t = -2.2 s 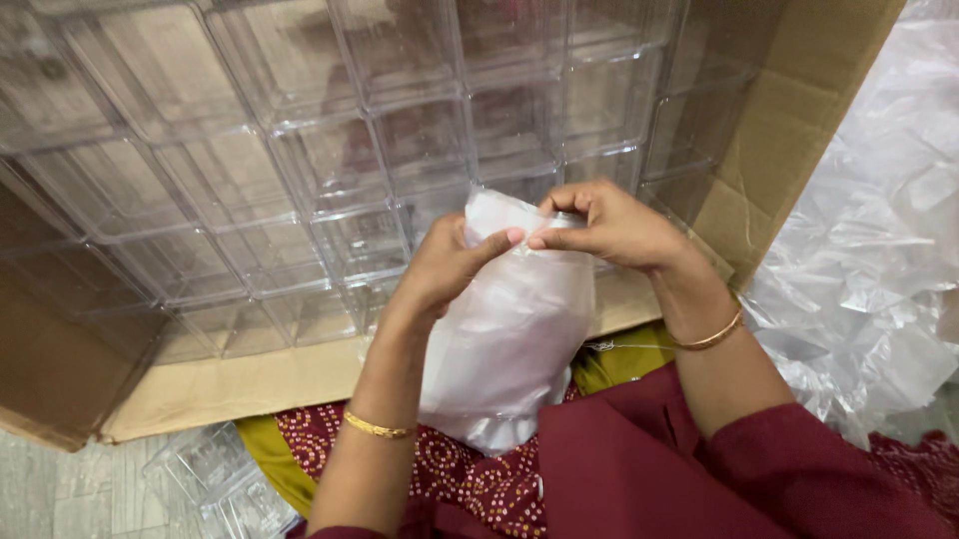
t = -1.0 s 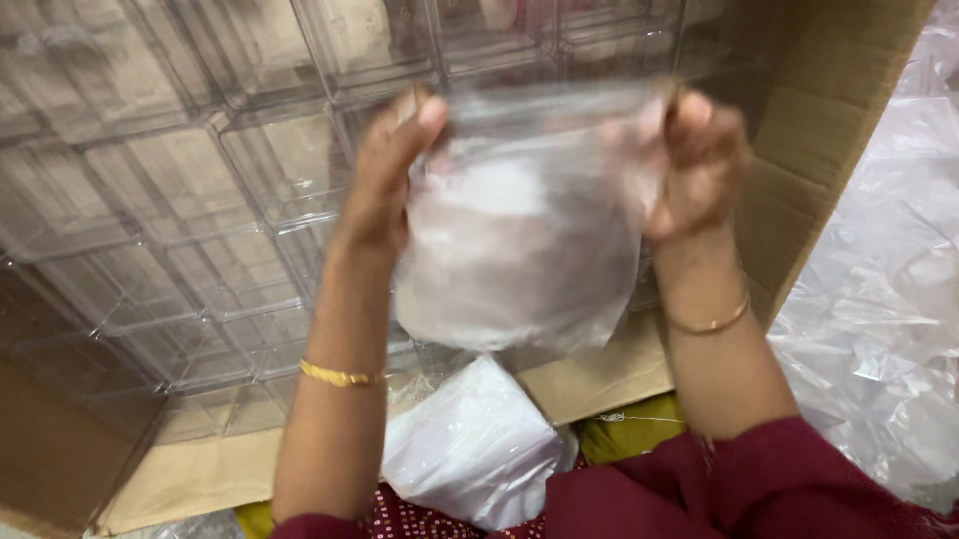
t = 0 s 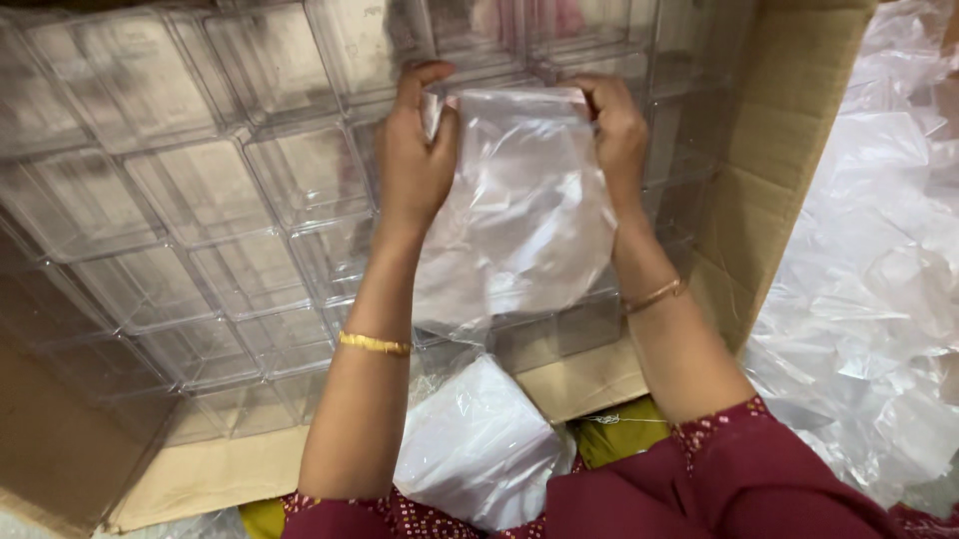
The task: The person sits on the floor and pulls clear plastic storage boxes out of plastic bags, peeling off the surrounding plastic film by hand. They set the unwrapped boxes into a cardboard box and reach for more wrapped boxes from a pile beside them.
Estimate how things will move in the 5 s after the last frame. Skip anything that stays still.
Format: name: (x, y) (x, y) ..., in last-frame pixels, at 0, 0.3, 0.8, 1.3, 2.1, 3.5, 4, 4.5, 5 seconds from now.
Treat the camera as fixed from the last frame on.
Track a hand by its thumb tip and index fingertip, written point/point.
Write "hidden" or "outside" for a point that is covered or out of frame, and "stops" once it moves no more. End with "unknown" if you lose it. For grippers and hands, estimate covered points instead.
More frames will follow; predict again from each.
bunch of thin plastic bags: (457, 262) (453, 305) (525, 333) (517, 333) (505, 322) (474, 329) (541, 330) (540, 319) (531, 326)
clear plastic bag: (524, 202) (534, 341) (919, 233) hidden hidden hidden hidden hidden hidden
clear plastic bag: hidden hidden hidden (577, 316) (550, 284) (528, 379) (949, 170) hidden hidden
left hand: (451, 96)/(455, 78) (549, 146)/(545, 156) (536, 226)/(558, 224) (554, 256)/(561, 241) (457, 195)/(467, 211) (544, 219)/(545, 219) (540, 240)/(562, 241) (551, 241)/(571, 234) (554, 250)/(541, 251)
right hand: (577, 89)/(574, 83) (591, 282)/(536, 280) outside (590, 269)/(571, 262) (661, 196)/(633, 240) (600, 306)/(552, 292) outside (572, 290)/(573, 274) (598, 254)/(594, 245)

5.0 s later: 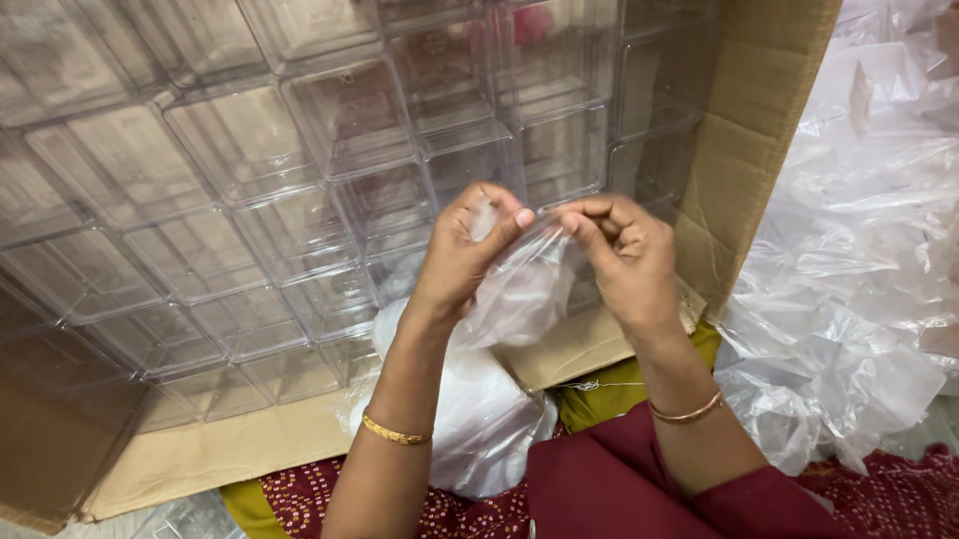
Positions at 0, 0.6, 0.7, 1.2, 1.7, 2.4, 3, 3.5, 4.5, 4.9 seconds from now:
bunch of thin plastic bags: (502, 296) (474, 291) (451, 276) (441, 298) (405, 283) (376, 254) (390, 248) (392, 284) (393, 288) (392, 279)
clear plastic bag: (532, 269) (536, 260) (539, 244) (522, 280) (454, 205) (878, 124) hidden hidden hidden hidden
clear plastic bag: hidden hidden hidden hidden hidden hidden (508, 175) (518, 212) (449, 235) (451, 223)
left hand: (524, 216)/(510, 217) (442, 199)/(435, 218) (452, 174)/(438, 191) (427, 190)/(428, 161) (344, 153)/(344, 148) (302, 115)/(308, 102) (352, 113)/(394, 113) (377, 151)/(401, 175) (393, 173)/(403, 164) (391, 161)/(393, 143)
right hand: (570, 219)/(566, 209) (655, 181)/(632, 201) (603, 147)/(595, 141) (556, 193)/(538, 158) (458, 132)/(451, 126) (941, 141)/(897, 128) (542, 97)/(542, 35) (493, 242)/(478, 169) (441, 172)/(439, 166) (432, 162)/(434, 159)

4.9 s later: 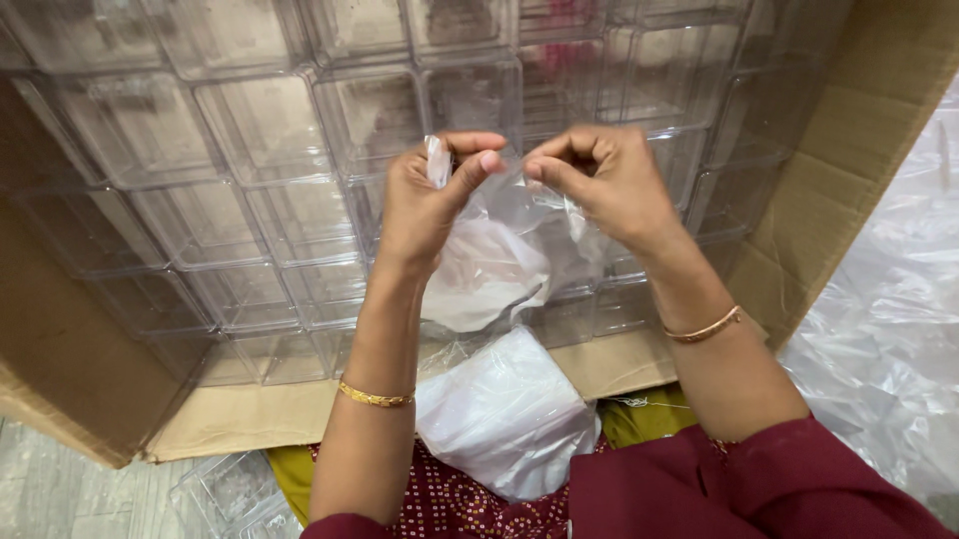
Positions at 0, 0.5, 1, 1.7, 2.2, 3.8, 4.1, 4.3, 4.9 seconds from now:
bunch of thin plastic bags: (477, 269) (458, 257) (410, 153) (436, 206) (520, 248) (567, 157) (557, 143) (575, 173) (567, 193)
clear plastic bag: (539, 225) (495, 212) (461, 65) (515, 129) outside hidden hidden hidden hidden
clear plastic bag: hidden hidden hidden hidden hidden (707, 78) (690, 48) (715, 158) (660, 189)
left hand: (497, 159)/(498, 143) (422, 126)/(437, 137) outside (462, 41)/(469, 45) (550, 131)/(565, 121) outside outside outside/(661, 2) (704, 9)/(662, 47)
right hand: (532, 165)/(531, 163) (592, 133)/(573, 178) outside (578, 55)/(530, 71) outside outside outside (785, 25)/(785, 9) (772, 120)/(707, 119)

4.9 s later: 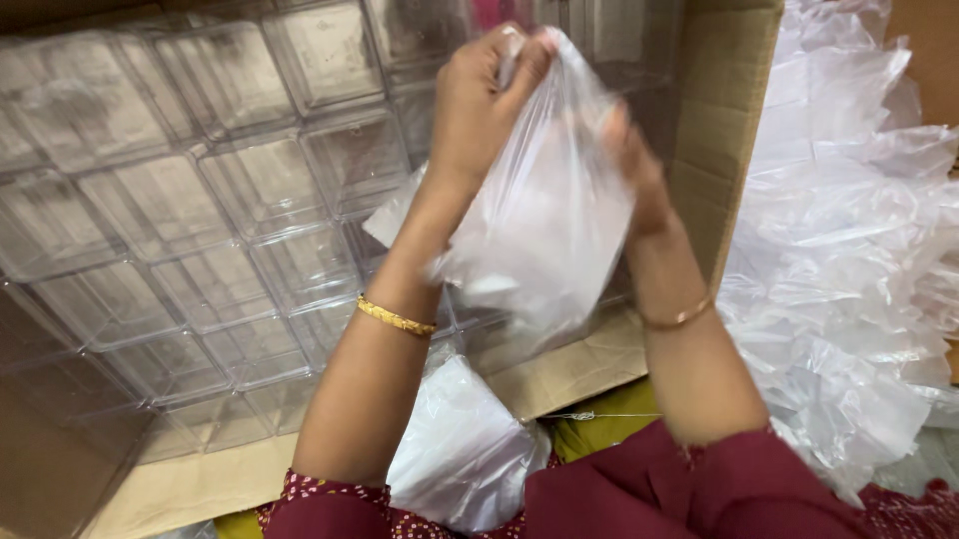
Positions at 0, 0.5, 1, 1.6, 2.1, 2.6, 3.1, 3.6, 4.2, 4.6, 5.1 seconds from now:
bunch of thin plastic bags: (465, 225) (538, 259) (544, 263) (546, 275) (532, 272) (492, 232) (483, 266) (534, 284) (570, 267) (557, 286) (555, 274)
clear plastic bag: (547, 210) (928, 110) hidden hidden hidden hidden hidden hidden hidden hidden hidden
clear plastic bag: hidden hidden hidden (584, 232) (590, 236) (549, 137) (561, 201) (759, 166) hidden hidden hidden
left hand: (547, 46)/(524, 81) (565, 134)/(583, 137) (586, 146)/(610, 156) (569, 170)/(554, 174) (509, 141)/(513, 161) (486, 90)/(491, 75) (506, 136)/(502, 139) (565, 162)/(563, 162) (586, 171)/(612, 169) (596, 201)/(596, 167) (588, 183)/(595, 183)
right hand: (626, 136)/(574, 141) outside (609, 220)/(628, 153) (621, 187)/(610, 174) (695, 134)/(659, 172) (615, 93)/(603, 69) (593, 168)/(589, 154) (839, 173)/(793, 141) (635, 209)/(653, 162) (642, 193)/(638, 181) (609, 203)/(602, 197)

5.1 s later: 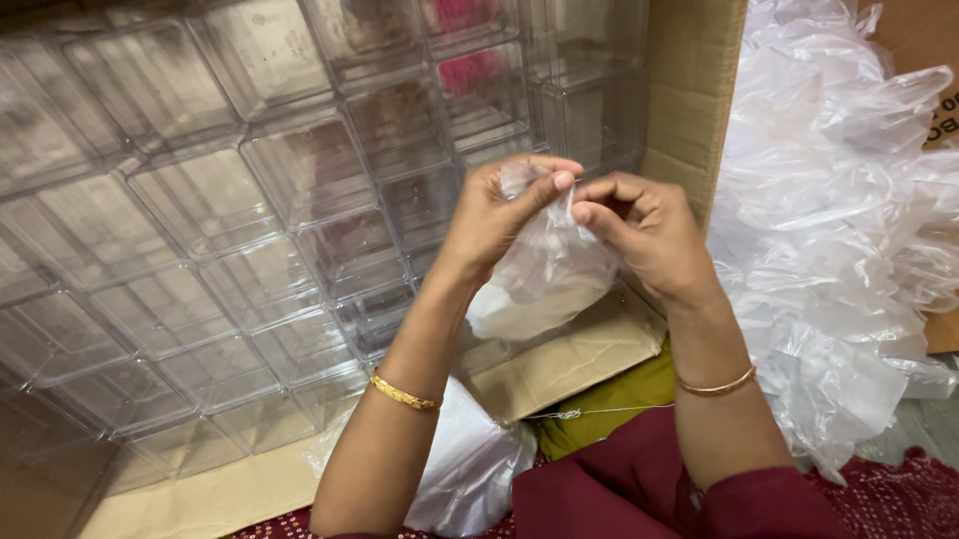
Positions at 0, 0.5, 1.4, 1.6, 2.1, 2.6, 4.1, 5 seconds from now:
bunch of thin plastic bags: (532, 277) (531, 288) (541, 184) (607, 215) (593, 249) (579, 285) (539, 272) (548, 241)
clear plastic bag: (566, 247) (571, 236) (677, 112) (802, 206) (739, 222) (878, 143) hidden hidden
clear plastic bag: hidden hidden hidden hidden hidden hidden (605, 254) (568, 132)
left hand: (562, 179)/(570, 178) (548, 164)/(547, 195) (575, 8)/(588, 1) (703, 23)/(713, 22) (691, 80)/(672, 103) (623, 148)/(631, 138) (549, 130)/(536, 139) (578, 136)/(588, 97)
right hand: (585, 199)/(577, 193) (616, 160)/(605, 175) (744, 28)/(752, 14) (923, 65)/(894, 61) (814, 133)/(753, 130) outside/(928, 168) (746, 102)/(719, 86) (725, 113)/(726, 88)

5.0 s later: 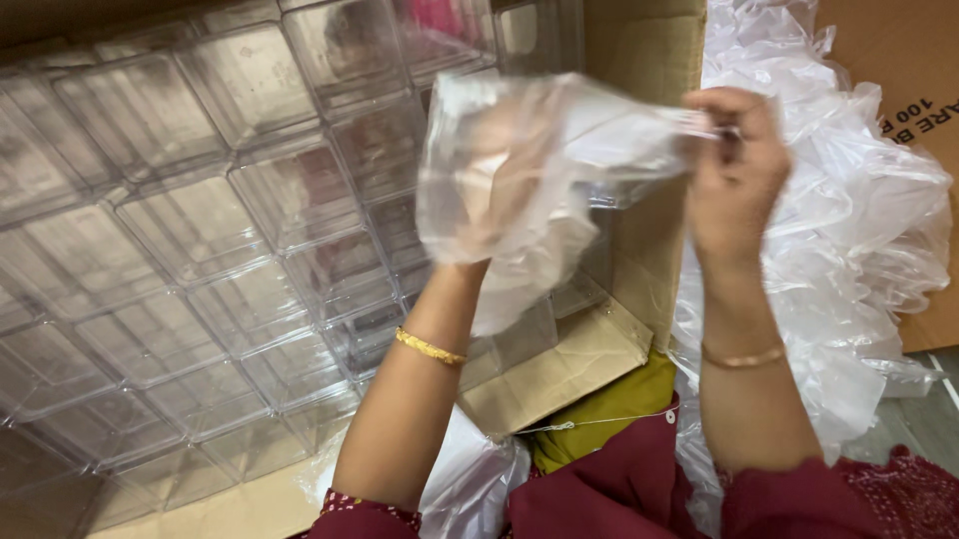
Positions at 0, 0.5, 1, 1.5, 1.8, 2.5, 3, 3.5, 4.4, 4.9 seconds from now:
bunch of thin plastic bags: (532, 255) (620, 255) (643, 262) (619, 289) (554, 353) (513, 412) (514, 412) (520, 413) (521, 359) (553, 337)
clear plastic bag: (547, 150) (713, 107) (741, 94) (673, 293) (770, 282) hidden hidden hidden hidden hidden
heap of crumpled plastic bags: (817, 217) (817, 217) (817, 217) (817, 217) (817, 217) (804, 242) (814, 221) (819, 185) (828, 217) (828, 217)
left hand: (556, 154)/(564, 117) (672, 128)/(671, 85) (673, 112)/(665, 86) (685, 141)/(681, 129) (636, 238)/(613, 244) (542, 313)/(552, 311) (547, 313)/(558, 312) (548, 314)/(561, 311) (500, 220)/(534, 224) (523, 247)/(518, 238)
right hand: (692, 129)/(691, 106) (817, 144)/(801, 109) (785, 134)/(778, 119) (797, 207)/(708, 198) (879, 212)/(816, 214) (656, 234)/(703, 211) (676, 189)/(726, 168) (685, 171)/(734, 150) (627, 218)/(616, 198) (560, 249)/(552, 241)

